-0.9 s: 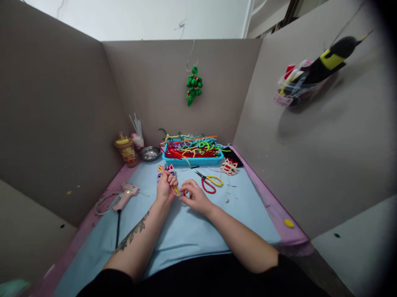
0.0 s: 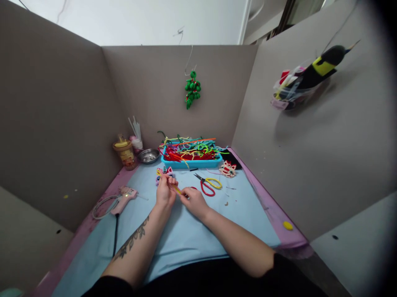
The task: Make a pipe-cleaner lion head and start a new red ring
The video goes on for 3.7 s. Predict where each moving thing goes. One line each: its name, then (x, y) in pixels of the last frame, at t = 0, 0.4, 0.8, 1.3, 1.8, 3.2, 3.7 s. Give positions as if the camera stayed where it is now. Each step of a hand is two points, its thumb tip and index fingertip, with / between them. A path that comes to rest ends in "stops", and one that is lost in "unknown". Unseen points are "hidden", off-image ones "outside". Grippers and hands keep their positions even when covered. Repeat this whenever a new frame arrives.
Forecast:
yellow and pink pipe cleaners: (174, 187) (174, 187) (173, 186) (176, 190) (182, 189) (191, 186) (190, 187)
left hand: (164, 172)/(167, 178) (161, 172)/(166, 177) (162, 173)/(166, 177) (163, 173)/(165, 177) (185, 181)/(184, 189) (192, 189)/(190, 197) (193, 190)/(191, 198)
right hand: (181, 196)/(180, 199) (182, 194)/(181, 192) (181, 193)/(179, 192) (182, 193)/(182, 197) (189, 184)/(186, 182) (195, 182)/(196, 187) (193, 184)/(194, 186)

